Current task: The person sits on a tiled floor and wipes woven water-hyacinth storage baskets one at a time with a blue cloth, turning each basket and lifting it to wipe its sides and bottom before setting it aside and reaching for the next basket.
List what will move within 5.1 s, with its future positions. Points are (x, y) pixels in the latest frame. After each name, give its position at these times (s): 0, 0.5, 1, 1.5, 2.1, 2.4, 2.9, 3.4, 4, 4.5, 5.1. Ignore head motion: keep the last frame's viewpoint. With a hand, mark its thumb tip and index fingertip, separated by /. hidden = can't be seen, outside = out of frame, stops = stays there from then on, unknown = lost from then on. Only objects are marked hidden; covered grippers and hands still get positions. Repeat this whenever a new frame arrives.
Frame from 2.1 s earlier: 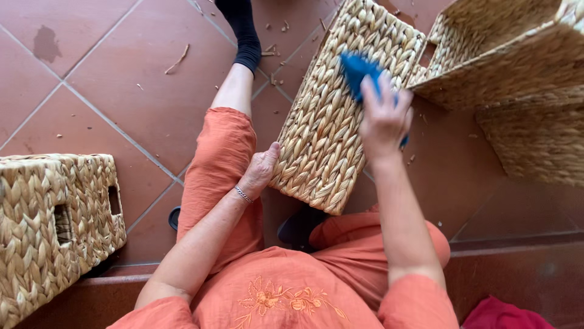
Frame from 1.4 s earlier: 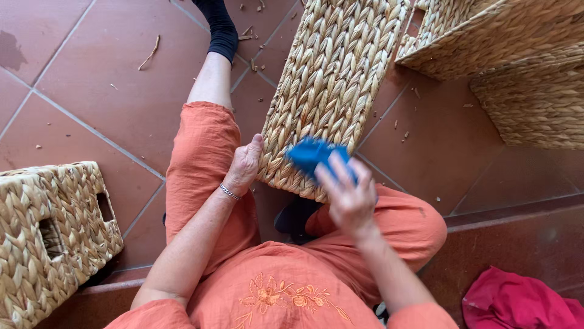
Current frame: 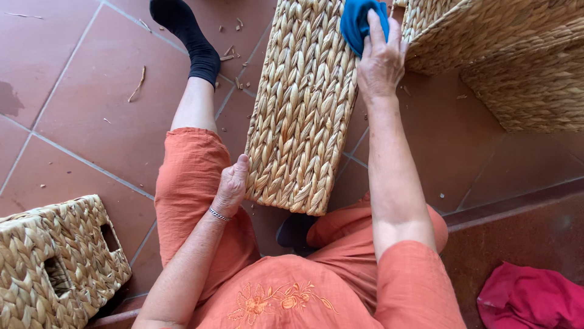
blue cloth: (361, 24) (332, 159) (340, 175) (355, 151) (384, 154) (405, 133) (337, 78) outside outside (321, 72) outside
woven rectangular basket: (303, 105) (307, 91) (304, 84) (312, 94) (349, 48) (311, 45) (326, 45) (321, 52) (317, 53) (322, 47) (310, 53)
left hand: (242, 160)/(258, 169) (240, 146)/(255, 154) (245, 96)/(252, 94) outside/(293, 27) (281, 128)/(297, 114) (267, 89)/(275, 92) (282, 84)/(302, 104) (283, 96)/(306, 95) (284, 91)/(300, 105) (275, 72)/(300, 71) (267, 76)/(289, 68)
right hand: (369, 27)/outside (332, 188)/(332, 168) (348, 180)/(352, 161) (364, 144)/(365, 126) (400, 143)/(407, 120) (410, 142)/(424, 117) (349, 110)/(326, 81) (344, 13)/outside outside (333, 113)/(313, 81) outside

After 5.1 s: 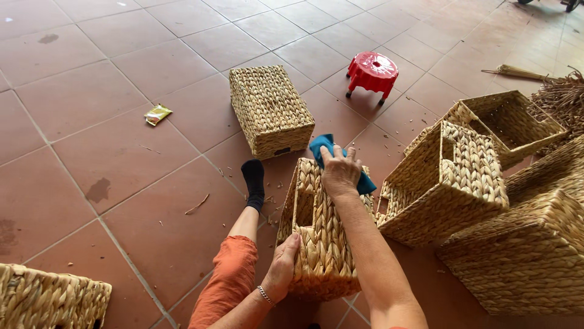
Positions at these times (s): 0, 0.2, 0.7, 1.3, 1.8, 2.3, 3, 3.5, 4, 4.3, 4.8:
blue cloth: (330, 155) (326, 175) (321, 225) (322, 191) (342, 183) (348, 222) (354, 166) (349, 271) (358, 266) (267, 271) (353, 270)
woven rectangular basket: (326, 228) (326, 227) (330, 222) (327, 223) (326, 225) (327, 222) (325, 228) (330, 228) (309, 230) (270, 261) (265, 260)
left hand: (295, 236)/(310, 235) (294, 233)/(311, 233) (293, 231)/(307, 231) (293, 230)/(306, 233) (301, 240)/(295, 232) (292, 245)/(298, 255) (283, 256)/(292, 258) (278, 237)/(288, 242) (229, 264)/(242, 255) (164, 302)/(183, 293) (210, 281)/(196, 242)
right hand: (332, 162)/(323, 147) (326, 188)/(319, 172) (330, 237)/(318, 219) (323, 210)/(312, 195) (350, 194)/(339, 177) (340, 254)/(341, 231) (345, 175)/(348, 164) (348, 299)/(346, 279) (360, 283)/(366, 269) (264, 304)/(264, 283) (348, 281)/(355, 271)

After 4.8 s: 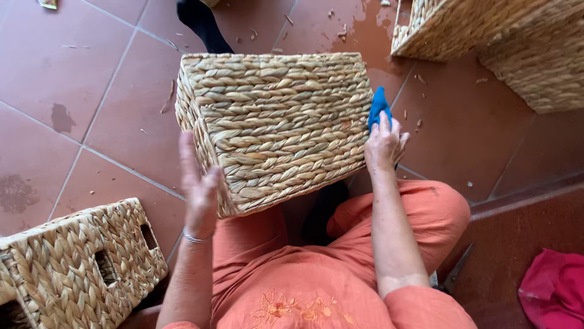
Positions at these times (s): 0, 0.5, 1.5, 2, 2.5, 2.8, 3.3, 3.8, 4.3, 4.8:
blue cloth: (380, 110) (214, 117) (259, 70) (325, 105) (348, 118) (363, 121) (298, 129) (318, 127) (356, 114) (390, 150)
woven rectangular basket: (276, 131) (281, 126) (285, 125) (284, 120) (279, 125) (281, 123) (279, 123) (277, 123) (272, 127) (277, 129)
left hand: (222, 172)/(191, 137) (231, 180)/(192, 133) (238, 174)/(200, 127) (219, 147)/(200, 121) (223, 155)/(196, 125) (212, 143)/(194, 118) (217, 149)/(197, 121) (209, 147)/(193, 122) (213, 158)/(194, 129) (195, 93)/(187, 68)
right hand: (376, 123)/(382, 110) (233, 144)/(213, 126) (273, 85)/(257, 64) (317, 126)/(321, 106) (349, 137)/(350, 119) (355, 139)/(361, 121) (313, 158)/(303, 138) (317, 161)/(313, 140) (357, 129)/(358, 112) (381, 118)/(380, 115)

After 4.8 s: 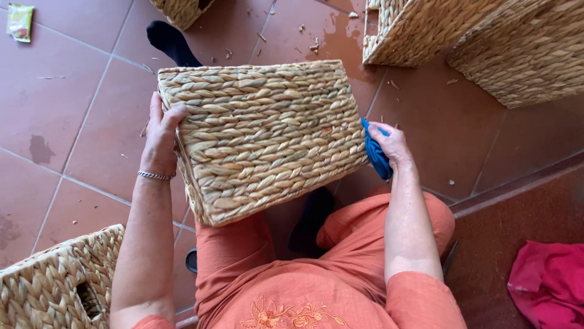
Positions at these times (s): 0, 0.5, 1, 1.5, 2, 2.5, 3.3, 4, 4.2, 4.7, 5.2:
blue cloth: (377, 151) (410, 141) (453, 130) (252, 160) (435, 68) (259, 134) (272, 160) (244, 181) (330, 126) (259, 160) (421, 65)
woven rectangular basket: (265, 139) (308, 87) (325, 128) (324, 119) (323, 129) (326, 126) (324, 127) (318, 123) (321, 125) (321, 123) (321, 129)
left hand: (180, 110)/(172, 86) (213, 173)/(159, 103) (271, 205)/(241, 169) (271, 199)/(237, 171) (284, 201)/(248, 170) (277, 204)/(242, 175) (275, 205)/(235, 177) (263, 198)/(239, 171) (274, 202)/(235, 173) (267, 193)/(235, 166) (282, 198)/(239, 169)
right hand: (365, 121)/(364, 118) (408, 111)/(416, 96) (459, 121)/(483, 109) (256, 188)/(244, 172) (419, 89)/(431, 67) (274, 155)/(259, 147) (291, 185)/(273, 171) (251, 211)/(235, 196) (343, 153)/(331, 141) (263, 190)/(251, 172) (421, 86)/(427, 62)

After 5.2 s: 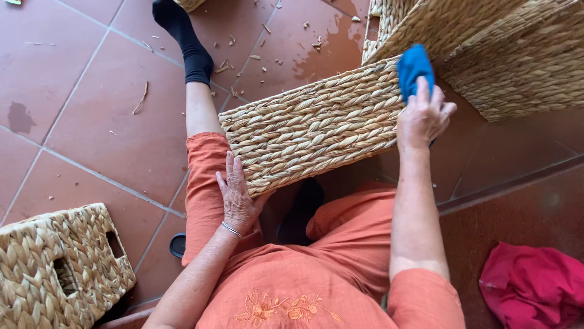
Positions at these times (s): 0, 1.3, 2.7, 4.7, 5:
blue cloth: (415, 75) (238, 169) (384, 160) outside outside
woven rectangular basket: (319, 125) (315, 122) (316, 114) outside outside
left hand: (275, 189)/(237, 157) (256, 189)/(232, 161) (269, 169)/(257, 150) unknown
right hand: (414, 95)/(421, 73) (251, 197)/(237, 184) (388, 128)/(390, 121) outside outside

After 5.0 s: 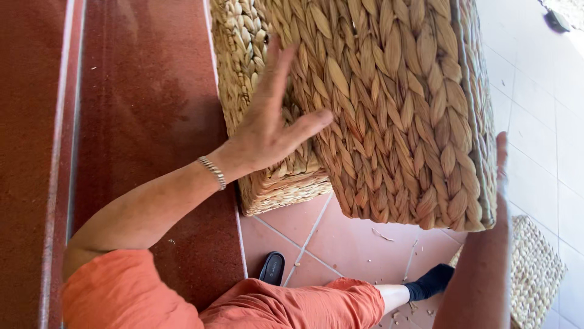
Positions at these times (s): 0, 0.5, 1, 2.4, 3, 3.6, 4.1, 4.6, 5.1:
blue cloth: (493, 208) (474, 164) (448, 168) outside outside hidden hidden hidden outside
woven rectangular basket: (392, 105) (382, 63) (371, 76) (337, 175) hidden hidden hidden hidden hidden
woven rectangular basket: (527, 270) (527, 270) (527, 270) (527, 270) (527, 270) (527, 270) (453, 297) (455, 309) outside
left hand: (321, 119)/(287, 44) (275, 6)/outside (236, 25)/outside (287, 227)/(297, 210) (430, 323)/(422, 319) (442, 311)/(440, 302) (445, 310)/(444, 306) (435, 301)/(430, 299) outside
right hand: (503, 144)/(475, 131) (479, 149)/(559, 76) (449, 144)/(509, 65) outside outside unknown

